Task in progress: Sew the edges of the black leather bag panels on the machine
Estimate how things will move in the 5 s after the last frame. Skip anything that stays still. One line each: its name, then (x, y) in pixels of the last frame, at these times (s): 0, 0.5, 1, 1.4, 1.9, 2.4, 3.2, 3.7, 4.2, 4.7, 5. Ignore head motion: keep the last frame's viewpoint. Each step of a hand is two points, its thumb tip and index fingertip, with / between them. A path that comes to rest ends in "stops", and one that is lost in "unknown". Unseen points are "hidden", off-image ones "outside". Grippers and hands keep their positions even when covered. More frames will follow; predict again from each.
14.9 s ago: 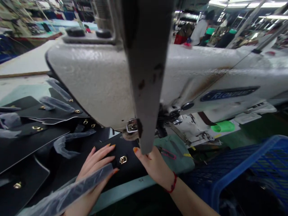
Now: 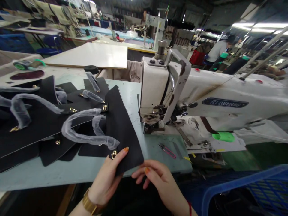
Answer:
black leather bag panel with wrapped handle: (122, 132) (125, 120) (129, 121) (129, 122) (128, 117) (130, 114) (125, 123) (127, 118) (128, 120) (129, 120) (128, 122)
left hand: (130, 149)/(127, 148) (131, 131)/(131, 129) (138, 120)/(139, 119) (138, 121)/(139, 120) (130, 126)/(130, 123) (132, 125)/(131, 122) (128, 132)/(128, 126) (134, 122)/(134, 121) (138, 117)/(139, 118) (139, 120)/(139, 118) (137, 124)/(137, 123)
right hand: (144, 166)/(136, 168) (138, 143)/(137, 154) (144, 130)/(139, 138) (144, 130)/(139, 138) (144, 142)/(139, 148) (143, 146)/(139, 153) (146, 147)/(141, 152) (141, 130)/(138, 141) (143, 127)/(136, 137) (144, 128)/(137, 137) (143, 129)/(138, 142)

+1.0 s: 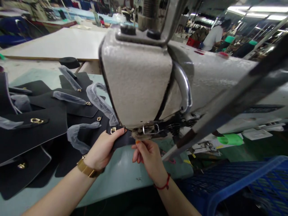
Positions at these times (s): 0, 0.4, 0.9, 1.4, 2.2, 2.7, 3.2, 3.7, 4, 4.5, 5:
black leather bag panel with wrapped handle: (118, 129) (118, 130) (118, 122) (121, 118) (114, 128) (115, 125) (116, 128) (117, 126) (117, 130) (115, 131) (114, 131)
left hand: (129, 128)/(130, 125) (129, 129)/(130, 126) (119, 134)/(120, 130) (122, 132)/(121, 129) (118, 140)/(118, 133) (123, 132)/(125, 128) (128, 126)/(129, 125) (129, 128)/(130, 124) (128, 133)/(128, 130) (128, 131)/(130, 129) (129, 129)/(129, 127)
right hand: (137, 139)/(132, 149) (137, 139)/(131, 150) (137, 154)/(133, 160) (138, 158)/(133, 166) (140, 158)/(135, 164) (133, 140)/(130, 155) (136, 137)/(128, 148) (137, 138)/(128, 148) (136, 139)/(130, 155) (135, 138)/(129, 157) (134, 135)/(125, 151)

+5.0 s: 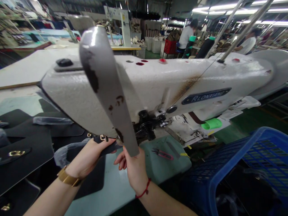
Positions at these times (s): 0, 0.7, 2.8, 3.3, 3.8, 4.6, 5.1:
black leather bag panel with wrapped handle: (107, 143) (100, 134) (90, 175) (90, 175) (90, 177) (88, 179) (91, 173)
pink thread snips: (163, 154) (163, 154) (118, 147) (153, 157) (165, 153) stops
left hand: (118, 137)/(119, 135) (115, 140)/(116, 140) unknown
right hand: (124, 141)/(119, 159) (124, 142)/(120, 159) (121, 151)/(123, 148) (154, 161)/(154, 161) (137, 153)/(134, 159) (132, 160)/(143, 171) (131, 152)/(142, 161)

